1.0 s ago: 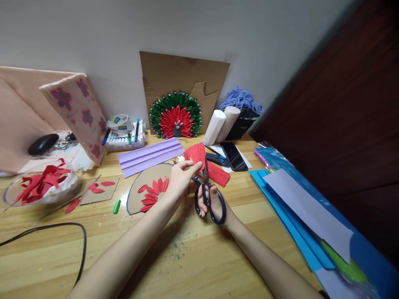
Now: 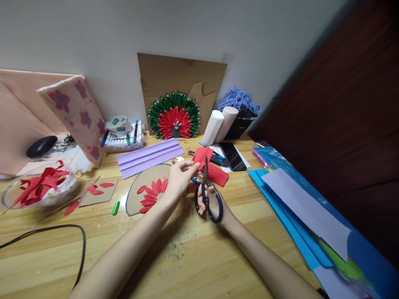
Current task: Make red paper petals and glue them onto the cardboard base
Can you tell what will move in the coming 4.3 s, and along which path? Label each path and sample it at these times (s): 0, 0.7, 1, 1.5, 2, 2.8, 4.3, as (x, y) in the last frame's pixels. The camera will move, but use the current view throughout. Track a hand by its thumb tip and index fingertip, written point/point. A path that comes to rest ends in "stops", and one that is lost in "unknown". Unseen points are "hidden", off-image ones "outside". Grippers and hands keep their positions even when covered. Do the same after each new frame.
red crepe paper sheet: (202, 158) (199, 156) (203, 158) (201, 158) (197, 161) (191, 161) (191, 161)
left hand: (204, 164)/(200, 166) (197, 158)/(195, 161) (202, 160)/(198, 165) (200, 159)/(196, 164) (195, 156)/(192, 162) (197, 158)/(193, 163) (196, 161)/(193, 167)
right hand: (210, 186)/(199, 195) (204, 189)/(197, 196) (214, 186)/(198, 197) (209, 186)/(199, 195) (202, 188)/(198, 196) (208, 189)/(199, 198) (209, 190)/(197, 200)

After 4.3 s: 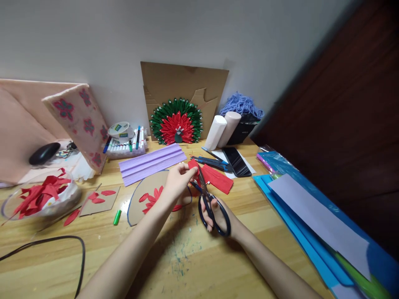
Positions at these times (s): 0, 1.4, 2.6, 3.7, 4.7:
black-handled scissors: (208, 199) (208, 201) (209, 198) (237, 183) (235, 185)
small red paper petal: (196, 169) (199, 172) (196, 172) (209, 185) (210, 185)
left hand: (200, 168)/(197, 174) (199, 172)/(199, 175) (198, 171)/(196, 176) (209, 187)/(209, 192) (212, 183)/(206, 191)
right hand: (215, 200)/(202, 209) (217, 198)/(202, 209) (206, 196)/(202, 205) (216, 182)/(220, 183) (212, 184)/(215, 186)

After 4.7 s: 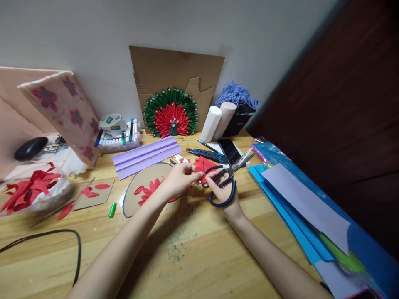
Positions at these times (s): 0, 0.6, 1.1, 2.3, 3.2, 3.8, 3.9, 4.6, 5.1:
black-handled scissors: (229, 174) (229, 174) (213, 178) (204, 189) (204, 188) (204, 187) (204, 188) (200, 190) (201, 192)
small red paper petal: (204, 175) (204, 175) (201, 170) (197, 167) (196, 166) (192, 162) (191, 160) (186, 155) (191, 162)
left hand: (206, 174)/(200, 181) (207, 176)/(203, 179) (202, 170)/(199, 174) (202, 166)/(195, 170) (202, 166)/(196, 170) (197, 163)/(193, 169) (195, 160)/(192, 166) (192, 155)/(189, 162) (194, 160)/(192, 165)
right hand: (206, 175)/(209, 176) (206, 176)/(210, 176) (214, 172)/(200, 185) (205, 186)/(197, 196) (209, 185)/(197, 196) (201, 186)/(199, 192) (203, 186)/(199, 193) (198, 190)/(196, 197) (208, 192)/(195, 201)

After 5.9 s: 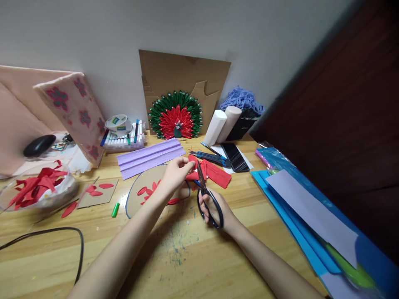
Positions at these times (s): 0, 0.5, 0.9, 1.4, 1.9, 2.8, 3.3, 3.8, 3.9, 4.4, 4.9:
black-handled scissors: (204, 194) (206, 194) (206, 193) (206, 192) (206, 192) (216, 179) stops
small red paper petal: (193, 160) (198, 167) (199, 167) (197, 164) (196, 162) (193, 161) (204, 179) (209, 176) (208, 177) (207, 182) (207, 182)
left hand: (197, 162)/(193, 168) (201, 166)/(197, 171) (203, 166)/(197, 172) (201, 165)/(196, 172) (199, 164)/(196, 170) (196, 161)/(194, 167) (207, 184)/(204, 183) (211, 179)/(210, 176) (210, 179)/(210, 179) (211, 183)/(199, 189) (209, 181)/(203, 188)
right hand: (201, 192)/(198, 199) (213, 193)/(198, 203) (208, 193)/(199, 201) unknown

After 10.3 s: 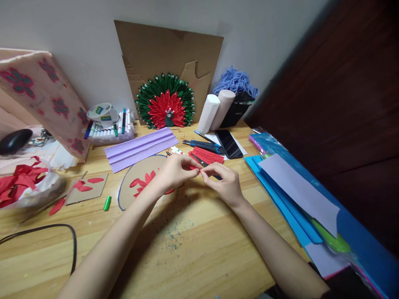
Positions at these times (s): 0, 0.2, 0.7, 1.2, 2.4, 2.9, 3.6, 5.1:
small red paper petal: (199, 170) (199, 171) (199, 170) (202, 169) (208, 170) (208, 169) (212, 168) (209, 174)
left hand: (199, 172)/(203, 171) (198, 172)/(203, 170) (198, 172)/(199, 171) (205, 166)/(199, 173) (214, 168)/(208, 169) (212, 166)/(209, 167) (214, 167)/(212, 169) (208, 182)/(206, 186)
right hand: (204, 173)/(201, 174) (204, 175)/(199, 176) (205, 175)/(199, 174) (207, 173)/(205, 173) (210, 171)/(210, 174) (211, 169)/(210, 172) (212, 169)/(210, 171) (210, 178)/(205, 177)

